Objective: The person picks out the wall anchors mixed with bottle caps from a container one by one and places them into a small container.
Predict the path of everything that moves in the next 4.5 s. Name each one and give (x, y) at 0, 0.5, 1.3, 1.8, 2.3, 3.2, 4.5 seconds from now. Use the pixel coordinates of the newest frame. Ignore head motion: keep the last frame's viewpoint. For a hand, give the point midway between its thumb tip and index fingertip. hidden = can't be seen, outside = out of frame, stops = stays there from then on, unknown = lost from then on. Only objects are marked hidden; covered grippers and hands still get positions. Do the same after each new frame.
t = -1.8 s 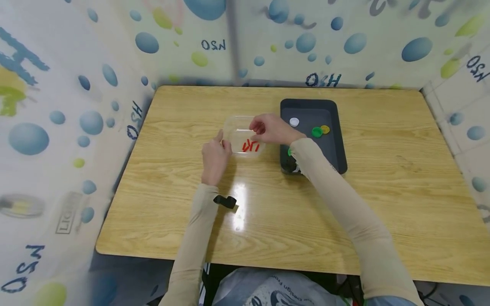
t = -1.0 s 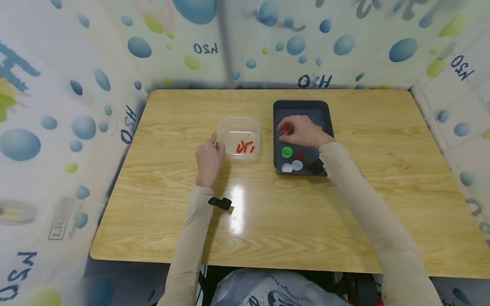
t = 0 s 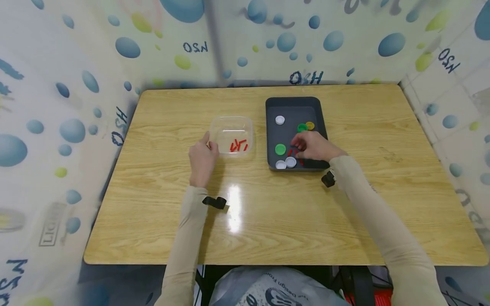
red wall anchor: (296, 152) (295, 151) (271, 132) (250, 133) (241, 135) (243, 148) (243, 148)
right hand: (291, 150) (290, 150) (264, 136) (243, 135) (235, 137) (275, 139) (282, 151)

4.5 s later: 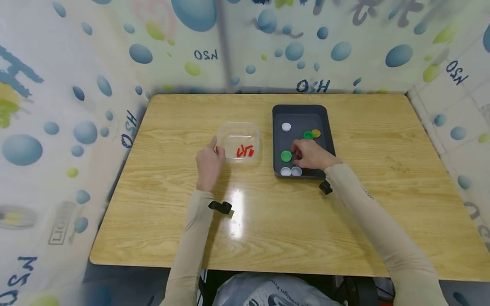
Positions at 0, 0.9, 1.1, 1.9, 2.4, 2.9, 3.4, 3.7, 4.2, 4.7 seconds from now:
red wall anchor: (295, 158) (273, 138) (266, 139) (246, 143) (249, 148) stops
red wall anchor: (308, 170) (308, 170) (308, 170) (308, 170) (308, 170) (308, 170) (308, 170) (308, 170) (310, 166) (306, 148)
right hand: (289, 157) (266, 141) (259, 141) (239, 145) (247, 142) (280, 145) (299, 162) (302, 167) (302, 168) (298, 152)

